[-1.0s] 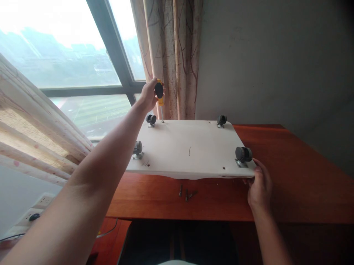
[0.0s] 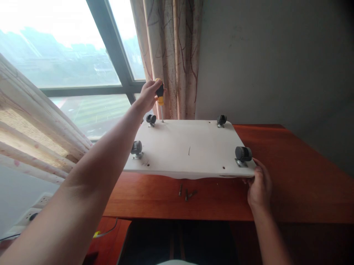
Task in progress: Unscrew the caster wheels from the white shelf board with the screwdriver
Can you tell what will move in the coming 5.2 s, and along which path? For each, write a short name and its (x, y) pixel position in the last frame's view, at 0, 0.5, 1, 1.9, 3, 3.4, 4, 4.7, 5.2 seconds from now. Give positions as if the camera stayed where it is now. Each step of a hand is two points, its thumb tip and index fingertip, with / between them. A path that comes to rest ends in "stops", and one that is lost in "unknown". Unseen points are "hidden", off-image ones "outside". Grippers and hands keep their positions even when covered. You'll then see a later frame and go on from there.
yellow and black screwdriver: (161, 99) (160, 99) (160, 99) (160, 100) (158, 98) (158, 99) (158, 97) (128, 130) (131, 168)
left hand: (161, 79)/(160, 84) (157, 76)/(158, 85) (160, 78)/(158, 84) (162, 80)/(159, 82) (156, 79)/(159, 83) (162, 82)/(157, 83) (161, 79)/(157, 81) (106, 104)/(117, 106) (110, 152)/(119, 147)
right hand: (256, 167)/(252, 160) (256, 167)/(252, 161) (255, 167)/(252, 161) (255, 168)/(252, 161) (256, 167)/(252, 161) (256, 167)/(252, 161) (256, 167)/(252, 161) (237, 144)/(236, 133) (164, 122)/(167, 120)

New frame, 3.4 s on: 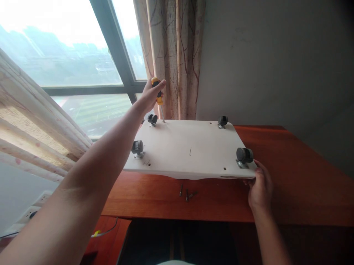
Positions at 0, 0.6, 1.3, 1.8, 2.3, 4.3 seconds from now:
yellow and black screwdriver: (159, 99) (160, 97) (130, 130) (133, 168) (135, 178) (196, 224)
left hand: (164, 82)/(159, 84) (163, 79)/(159, 82) (110, 104)/(120, 106) (113, 152)/(121, 147) (114, 166)/(124, 159) (208, 262)/(202, 226)
right hand: (256, 168)/(253, 162) (257, 168)/(253, 162) (238, 145)/(238, 134) (165, 122)/(168, 120) (163, 119)/(162, 121) (205, 220)/(187, 205)

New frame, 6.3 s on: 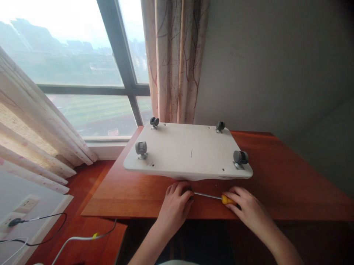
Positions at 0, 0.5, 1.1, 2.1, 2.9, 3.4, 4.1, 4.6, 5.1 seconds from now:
yellow and black screwdriver: (226, 199) (225, 200) (208, 197) (205, 195) stops
white scalloped rail: hidden hidden hidden hidden hidden hidden hidden (188, 183) (192, 166)
left hand: (190, 200)/(194, 198) (188, 198)/(194, 195) (175, 197)/(179, 196) (171, 198)/(174, 193) (155, 191)/(157, 186) (131, 181)/(135, 178) (144, 138)/(145, 141) (137, 135)/(140, 134) unknown
right hand: (229, 202)/(221, 195) (228, 202)/(221, 196) (213, 199)/(205, 194) (209, 198)/(201, 191) (215, 201)/(207, 191) (253, 188)/(249, 182) (233, 146)/(230, 147) (244, 147)/(240, 144) (250, 153)/(242, 148)

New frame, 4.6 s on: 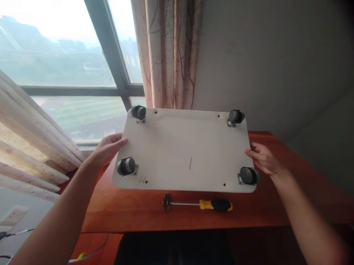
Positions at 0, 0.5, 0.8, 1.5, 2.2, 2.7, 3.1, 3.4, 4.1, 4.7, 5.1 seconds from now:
white scalloped rail: (185, 191) (190, 171) (189, 184) (188, 173) (187, 171) stops
right hand: (244, 150)/(240, 146) (250, 156)/(242, 150) (244, 154)/(233, 148) (233, 151)/(225, 146) (235, 149)/(227, 143) (241, 150)/(237, 147) (237, 154)/(236, 148) stops

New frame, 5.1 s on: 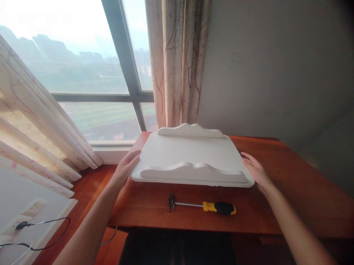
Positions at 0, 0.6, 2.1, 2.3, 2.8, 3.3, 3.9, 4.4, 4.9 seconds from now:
white scalloped rail: (192, 172) (193, 173) (191, 160) (191, 160) (191, 162) (190, 165) stops
left hand: (142, 156)/(141, 152) (141, 157)/(139, 152) (149, 159)/(151, 153) (150, 159)/(153, 153) (150, 161)/(153, 156) (143, 155)/(141, 149) (140, 161)/(139, 154) (155, 139)/(153, 136) (161, 133)/(160, 131)
right hand: (242, 159)/(241, 154) (246, 159)/(242, 155) (234, 163)/(230, 159) (233, 163)/(230, 160) (235, 163)/(230, 162) (244, 159)/(242, 157) (244, 162)/(240, 160) (225, 140)/(224, 135) (220, 135)/(219, 133)

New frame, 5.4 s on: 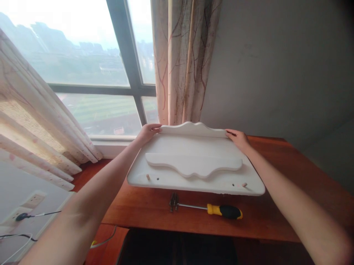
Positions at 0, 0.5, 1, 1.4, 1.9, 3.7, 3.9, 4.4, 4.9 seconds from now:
white scalloped rail: (194, 130) (194, 130) (195, 126) (193, 138) (169, 128) stops
left hand: (162, 130)/(161, 126) (162, 130)/(161, 126) (162, 126)/(161, 122) (158, 139)/(157, 134) (149, 143)/(150, 138) unknown
right hand: (226, 133)/(224, 131) (225, 133)/(224, 130) (228, 129)/(227, 126) (230, 144)/(228, 140) (243, 150)/(238, 147) (224, 167)/(220, 161) (227, 192)/(221, 186) (222, 214)/(213, 209) (222, 213)/(214, 209)

